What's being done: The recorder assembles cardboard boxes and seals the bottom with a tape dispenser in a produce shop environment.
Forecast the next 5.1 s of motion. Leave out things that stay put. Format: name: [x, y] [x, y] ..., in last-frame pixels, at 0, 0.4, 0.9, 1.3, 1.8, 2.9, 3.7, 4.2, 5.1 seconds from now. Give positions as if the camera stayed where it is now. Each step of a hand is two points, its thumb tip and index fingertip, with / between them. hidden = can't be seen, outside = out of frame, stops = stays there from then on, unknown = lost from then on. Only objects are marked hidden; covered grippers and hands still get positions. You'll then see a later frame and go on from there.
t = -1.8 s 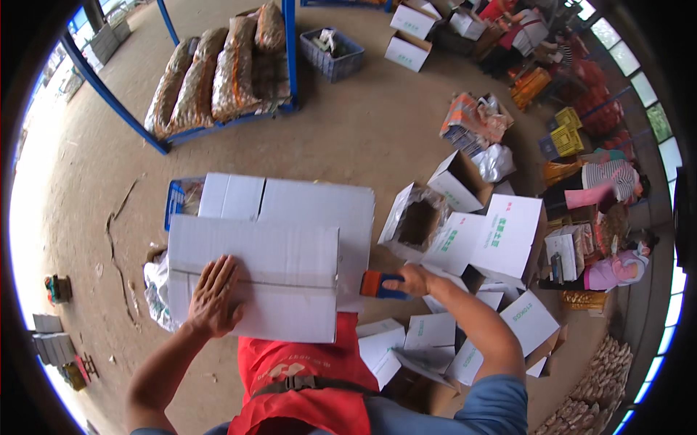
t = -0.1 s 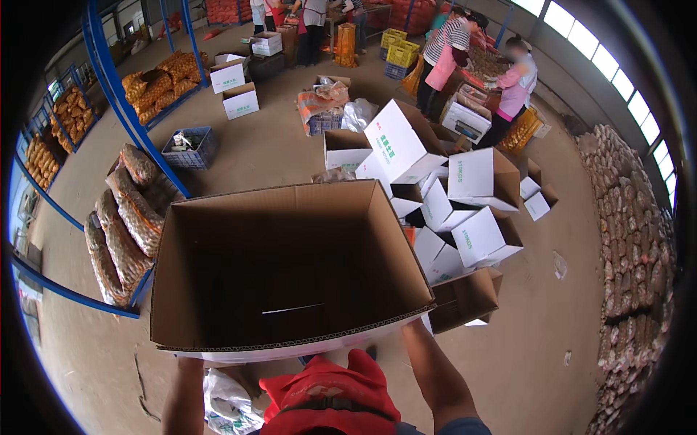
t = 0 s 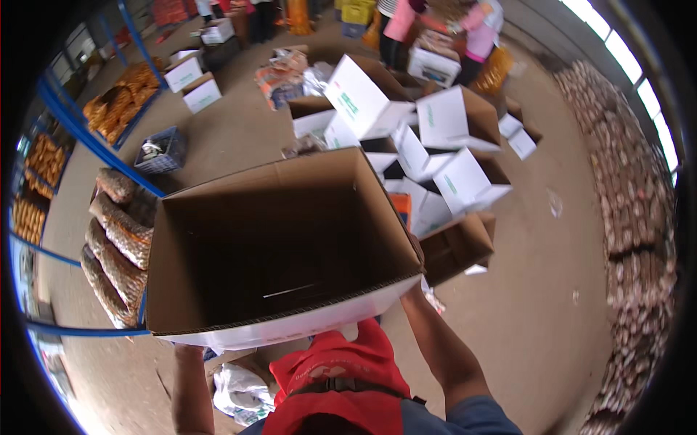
white cardboard potato box: [281, 250] [319, 271] [420, 274] [402, 261] [393, 218] [389, 45] [415, 70] stops
white cardboard potato box: [228, 253] [228, 253] [228, 253] [228, 253] [228, 253] [228, 253] [228, 253] [228, 253] [247, 274]
orange and blue tape dispenser: [400, 209] [418, 267] [505, 274] [502, 251] [482, 303] [468, 336] [469, 289] [415, 280] [374, 253]
left hand: [150, 336]/[156, 316] [187, 299]/[205, 288] [357, 263]/[365, 266] [326, 272]/[326, 271] [329, 243]/[330, 242] [400, 57]/[400, 66] [312, 295]/[308, 283] [259, 305]/[251, 292] [280, 295]/[272, 280]
right hand: [405, 234]/[390, 231] [414, 281]/[416, 286] [493, 288]/[493, 285] [499, 263]/[491, 261] [486, 302]/[476, 298] [473, 335]/[464, 331] [471, 294]/[462, 295] [417, 285]/[411, 287] [389, 261]/[387, 258]

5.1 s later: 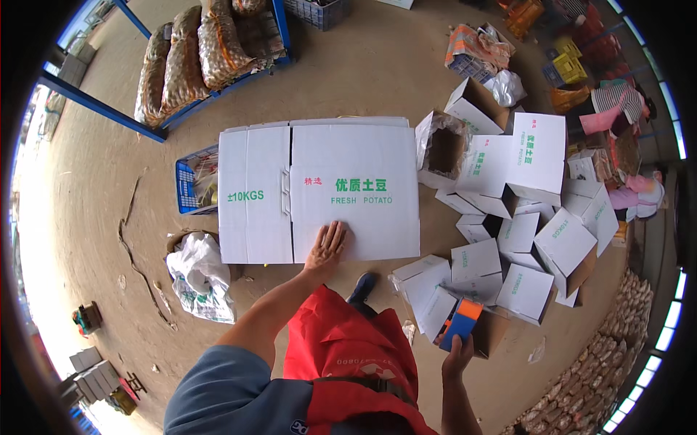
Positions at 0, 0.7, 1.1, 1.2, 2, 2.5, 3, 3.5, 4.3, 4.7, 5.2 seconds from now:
white cardboard potato box: [319, 194] [273, 223] [206, 218] [205, 219] [287, 250] [310, 226] [331, 215] [326, 231] [318, 226] stops
orange and blue tape dispenser: [460, 324] [441, 191] [369, 183] [367, 180] [363, 156] stops
left hand: [338, 253]/[344, 232] [208, 289]/[215, 270] [155, 294]/[150, 275] [154, 285]/[150, 267] [254, 300]/[281, 279] [352, 236]/[378, 216] [325, 267]/[358, 242] [347, 333]/[360, 308] [394, 325]/[412, 307] [410, 325]/[419, 299] [221, 262]/[189, 215]
right hand: [457, 334]/[454, 326] [438, 204]/[442, 205] [365, 198]/[373, 188] [369, 191]/[381, 174] [473, 182]/[458, 172] [426, 247]/[411, 221] [436, 193]/[417, 188] [419, 184]/[423, 171] [306, 157]/[316, 142] [307, 153]/[318, 142] [300, 152]/[313, 142]

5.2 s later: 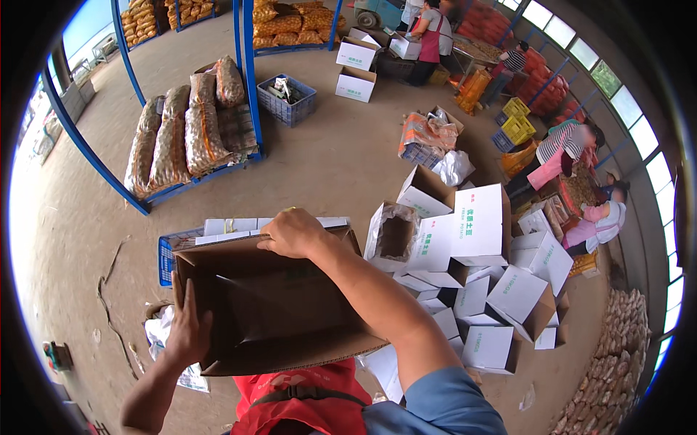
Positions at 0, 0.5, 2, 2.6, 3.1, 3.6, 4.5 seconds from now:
white cardboard potato box: [278, 301] [283, 301] [283, 305] [296, 314] [286, 309] [282, 302] [288, 305]
left hand: [205, 317]/[185, 279] [247, 322]/[245, 288] [296, 303]/[318, 283] [297, 308]/[302, 287] [268, 385]/[271, 359] [252, 300]/[247, 267] [305, 337]/[288, 299]
right hand: [262, 245]/[271, 238] [265, 245]/[275, 236] [331, 297]/[319, 291] [318, 310]/[313, 280] [317, 300]/[312, 282] [318, 306]/[310, 280] [330, 229]/[335, 231]

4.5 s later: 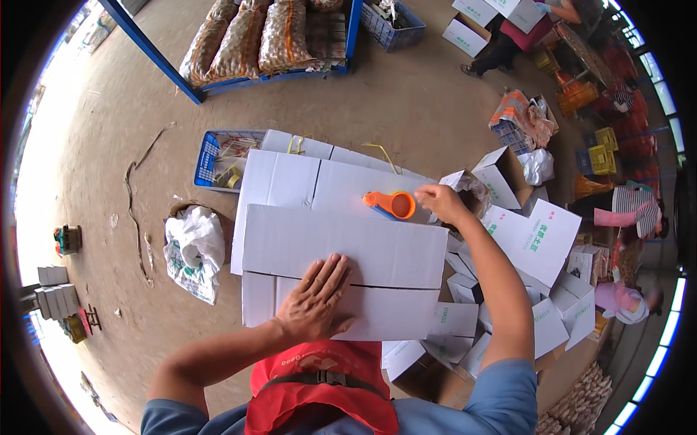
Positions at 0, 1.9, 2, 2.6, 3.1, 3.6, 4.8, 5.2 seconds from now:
white cardboard potato box: [343, 277] [335, 248] [331, 252] [337, 255] [334, 262] stops
orange and blue tape dispenser: [391, 204] [397, 318] [384, 308] [349, 313] [348, 326] [348, 334] [310, 330] [300, 308]
left hand: [351, 321]/[346, 272] [344, 294]/[349, 255] [342, 293]/[349, 255] [331, 300]/[342, 279] [349, 310]/[352, 278] [343, 295]/[347, 273] [286, 287]/[304, 285] [229, 269]/[248, 269]
right hand: [415, 194]/[416, 196] [410, 289]/[400, 306] [419, 260]/[404, 298] [401, 291]/[375, 270] [385, 306]/[373, 293] [387, 311]/[374, 291] [371, 311]/[360, 290] [366, 291]/[364, 278]

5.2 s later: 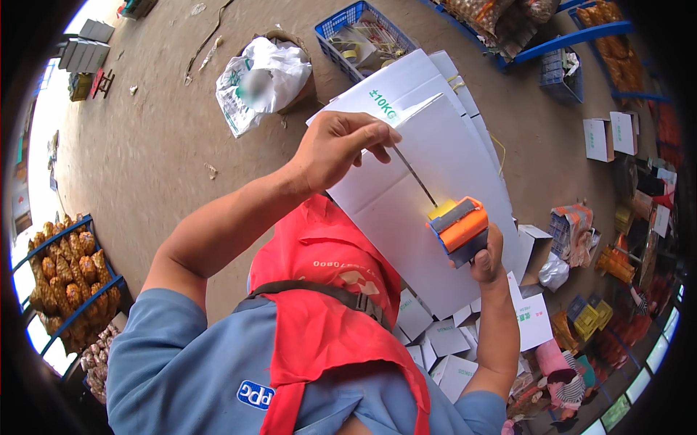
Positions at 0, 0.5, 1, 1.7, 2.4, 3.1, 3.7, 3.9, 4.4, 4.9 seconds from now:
white cardboard potato box: [419, 201] [419, 201] [422, 200] [425, 202] [442, 215] [438, 215] [437, 211] [438, 209] [445, 209] [430, 202]
orange and blue tape dispenser: [458, 228] [464, 239] [464, 238] [457, 236] [478, 271] [491, 310] [472, 275] [476, 279] [481, 290] [465, 303]
left hand: [385, 126]/[394, 142] [356, 110]/[363, 123] [369, 144]/[365, 146] [386, 190]/[414, 151] [381, 189]/[409, 154] [400, 243]/[444, 213] [398, 244]/[438, 210] [413, 244]/[445, 210] [400, 252]/[446, 230] [412, 177]/[434, 145]
right hand: [483, 255]/[458, 237] [482, 260]/[459, 241] [479, 256]/[460, 242] [470, 253]/[453, 232] [482, 275]/[485, 300] [495, 316]/[490, 317] [473, 273]/[477, 281] [480, 274]/[483, 279] [482, 280]/[489, 287] [471, 261]/[466, 259]

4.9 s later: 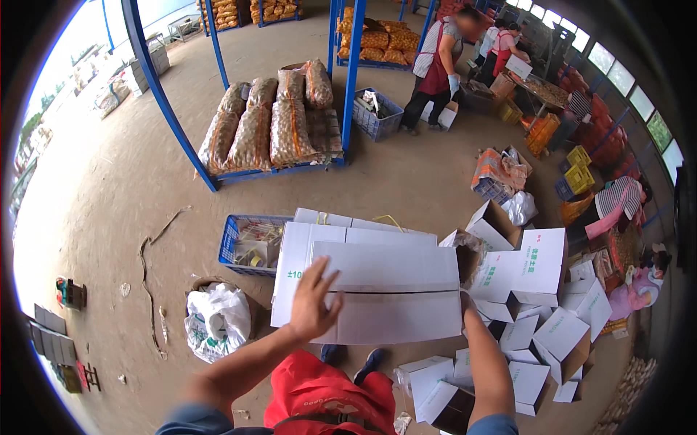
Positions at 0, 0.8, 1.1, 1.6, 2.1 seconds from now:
white cardboard potato box: [383, 294] [392, 331] [471, 374] [483, 422] [554, 406]
orange and blue tape dispenser: [470, 309] [471, 337] [495, 404] outside outside
left hand: [342, 296]/[335, 270] [287, 288]/[294, 256] [404, 332]/[412, 316] [475, 382]/[469, 382] [555, 373]/[544, 372]
right hand: [451, 288]/[449, 290] [465, 345]/[453, 356] [489, 410]/[476, 413] outside outside

